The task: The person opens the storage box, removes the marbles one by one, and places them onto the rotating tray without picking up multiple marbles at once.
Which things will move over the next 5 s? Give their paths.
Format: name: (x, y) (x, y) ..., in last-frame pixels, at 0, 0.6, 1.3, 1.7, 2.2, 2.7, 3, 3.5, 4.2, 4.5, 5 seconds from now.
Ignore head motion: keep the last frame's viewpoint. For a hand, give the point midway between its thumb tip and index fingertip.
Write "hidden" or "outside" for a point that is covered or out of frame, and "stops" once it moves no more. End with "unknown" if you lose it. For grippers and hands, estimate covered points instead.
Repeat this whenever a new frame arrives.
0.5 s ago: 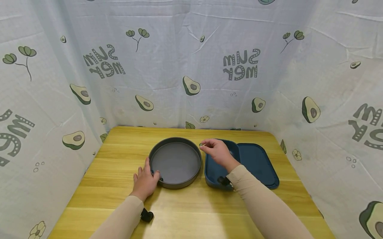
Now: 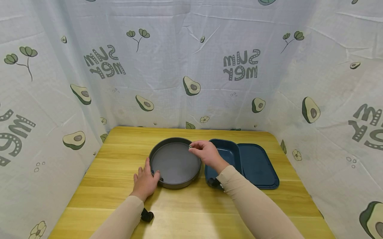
small glass marble: (190, 147) (182, 150) (178, 152) (168, 174) hidden hidden hidden hidden hidden hidden hidden
right hand: (196, 150) (188, 152) (184, 153) (187, 153) (201, 155) (227, 172) (238, 182) stops

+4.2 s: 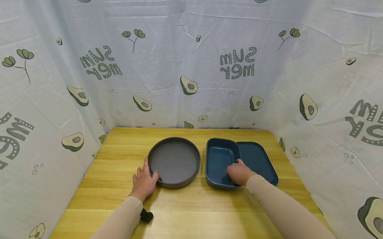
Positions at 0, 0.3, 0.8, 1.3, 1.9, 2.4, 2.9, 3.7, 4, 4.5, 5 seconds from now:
small glass marble: hidden hidden hidden hidden (220, 165) (214, 156) (206, 150) (192, 148) (188, 148) (180, 148) (177, 149)
right hand: (240, 184) (239, 183) (239, 182) (233, 177) (226, 167) (219, 159) (211, 153) (197, 149) (193, 149) (186, 151) (182, 152)

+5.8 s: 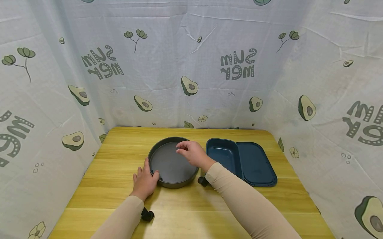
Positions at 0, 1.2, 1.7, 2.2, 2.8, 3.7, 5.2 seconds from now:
small glass marble: hidden hidden hidden hidden hidden (213, 159) (180, 153)
right hand: (182, 152) (202, 154) (230, 178) (235, 183) (238, 180) (219, 162) (185, 156)

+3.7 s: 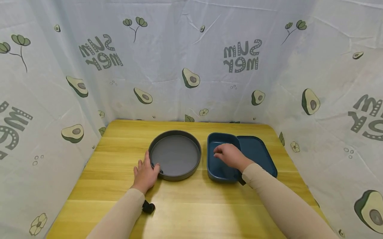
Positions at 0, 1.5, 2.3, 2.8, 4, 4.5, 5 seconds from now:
small glass marble: (215, 153) (181, 147) (180, 148) hidden hidden hidden hidden
right hand: (220, 156) (186, 150) (185, 150) (189, 147) (221, 172) (221, 172) (229, 176)

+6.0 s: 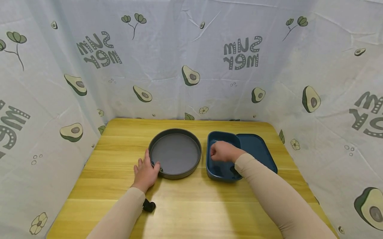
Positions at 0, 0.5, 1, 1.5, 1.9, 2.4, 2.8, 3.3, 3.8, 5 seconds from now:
small glass marble: (211, 157) (203, 149) (197, 147) (191, 147) (187, 146) (184, 145) (183, 146) (175, 168) hidden hidden
right hand: (219, 160) (210, 152) (204, 149) (198, 150) (194, 148) (190, 148) (189, 148) (190, 147) (219, 163) (222, 171)

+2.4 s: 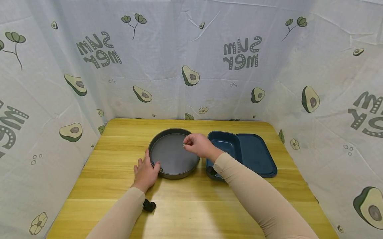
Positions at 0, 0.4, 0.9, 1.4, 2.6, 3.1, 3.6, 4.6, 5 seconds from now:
small glass marble: (184, 145) (183, 146) (175, 168) hidden hidden hidden hidden hidden hidden
right hand: (190, 147) (189, 148) (190, 147) (219, 162) (221, 171) (239, 175) (240, 179) (242, 178) (224, 171)

